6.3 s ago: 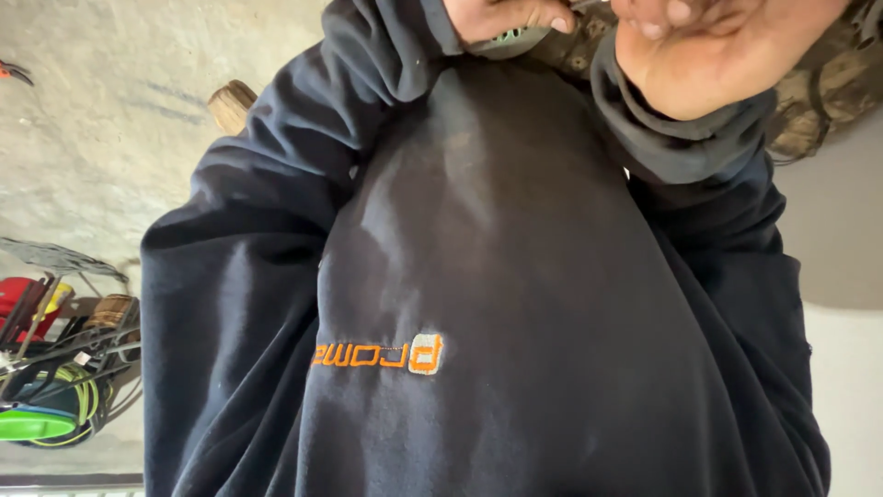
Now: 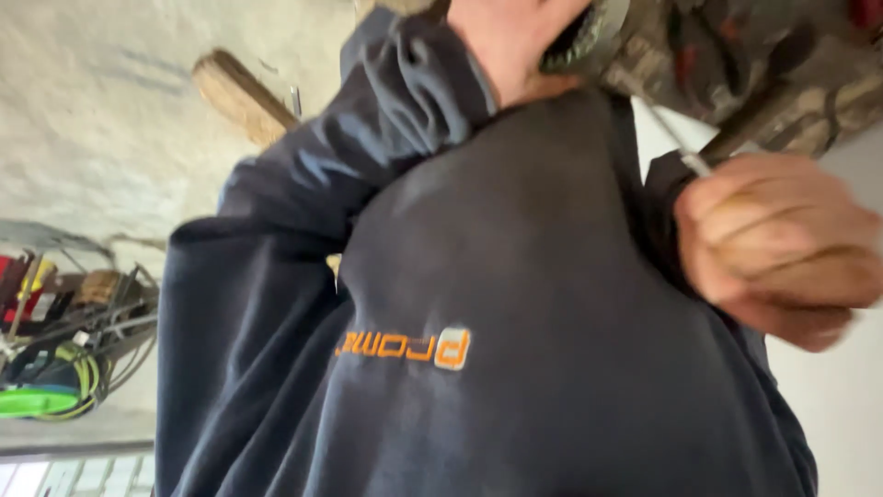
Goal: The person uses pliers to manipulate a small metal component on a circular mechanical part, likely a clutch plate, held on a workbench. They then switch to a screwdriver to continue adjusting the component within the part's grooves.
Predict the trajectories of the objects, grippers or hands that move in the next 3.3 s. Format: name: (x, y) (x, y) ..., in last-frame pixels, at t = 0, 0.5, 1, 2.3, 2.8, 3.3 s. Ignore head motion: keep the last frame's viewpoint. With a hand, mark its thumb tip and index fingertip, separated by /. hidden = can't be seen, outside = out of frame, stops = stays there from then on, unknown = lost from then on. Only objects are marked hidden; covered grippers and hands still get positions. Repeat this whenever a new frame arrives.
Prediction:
orange and gray screwdriver: hidden hidden hidden hidden outside (830, 141)
thin metal pick tool: (686, 152) (673, 102) (656, 107) outside hidden hidden
right hand: (769, 285)/(747, 265) (863, 197)/(808, 171) (833, 191)/(771, 169) outside (850, 116)/outside outside/(847, 149)

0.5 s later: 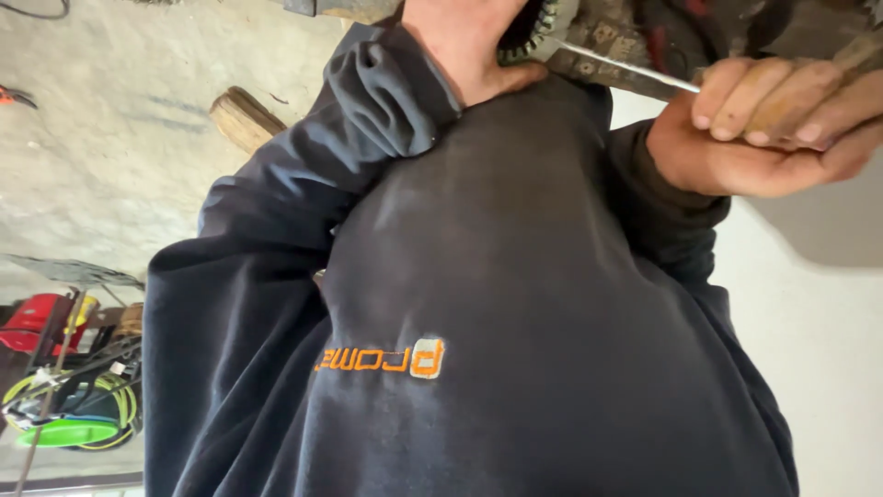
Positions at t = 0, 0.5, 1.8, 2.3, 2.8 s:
orange and gray screwdriver: hidden hidden hidden outside (829, 100)
thin metal pick tool: (655, 75) (637, 82) outside hidden hidden
right hand: (864, 155)/(804, 134) (832, 152)/(764, 135) outside (845, 70)/outside outside/(844, 106)

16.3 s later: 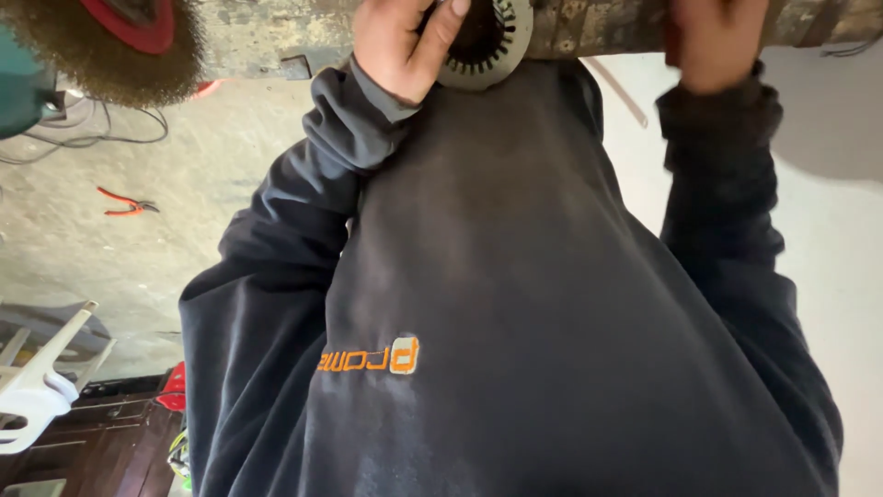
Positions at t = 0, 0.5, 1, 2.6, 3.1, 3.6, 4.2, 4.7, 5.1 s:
slotted circular metal part: hidden (496, 44) (499, 42) hidden (484, 25) (501, 45) (503, 47) (480, 21) (490, 49)
orange and gray screwdriver: hidden hidden hidden (696, 51) (696, 64) (642, 26) outside (517, 123) (542, 86)
red and black pliers: (672, 34) (614, 70) (598, 46) hidden hidden hidden hidden outside outside
right hand: outside (636, 87)/(650, 41) (667, 49)/(656, 35) (664, 78)/(662, 22) (855, 79)/(689, 68) (769, 15)/(639, 45) outside/(610, 23) (526, 146)/(535, 138) (544, 122)/(546, 107)

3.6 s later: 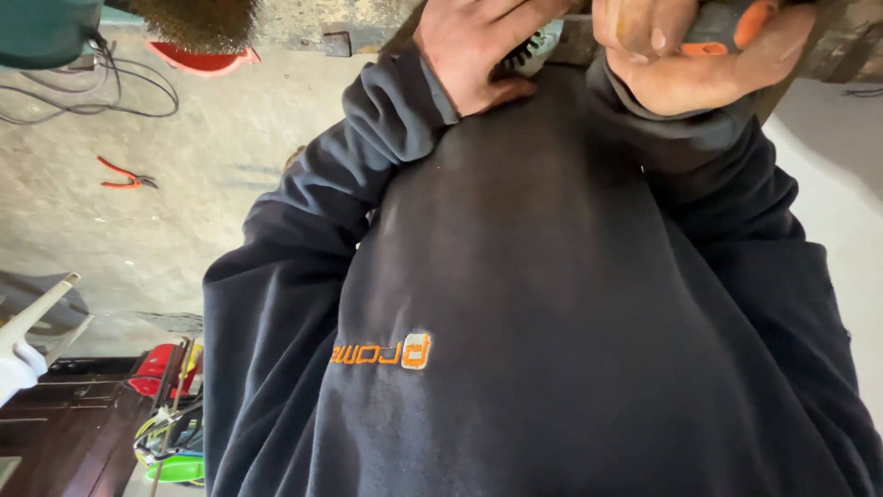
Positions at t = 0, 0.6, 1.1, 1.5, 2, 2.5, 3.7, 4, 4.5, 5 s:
slotted circular metal part: (527, 44) (528, 47) (506, 20) (515, 48) (524, 24) (530, 11) (515, 10) (525, 8) (512, 38) (517, 43)
orange and gray screwdriver: (676, 28) outside (549, 117) (573, 83) (676, 172) (573, 168) (566, 71) (795, 162) (771, 29) (699, 38)
left hand: (519, 91)/(563, 3) (516, 86)/(550, 9) (518, 74)/(555, 11) (523, 89)/outside (532, 83)/outside (549, 66)/outside (541, 49)/outside (556, 54)/outside (529, 20)/outside (505, 23)/(557, 13)
right hand: (809, 20)/(670, 48) outside/(644, 24) (560, 139)/(563, 134) (576, 118)/(573, 105) (735, 244)/(688, 201) (588, 262)/(585, 191) (570, 86)/(553, 91) (816, 223)/(748, 165) outside/(782, 27) (844, 34)/(687, 52)

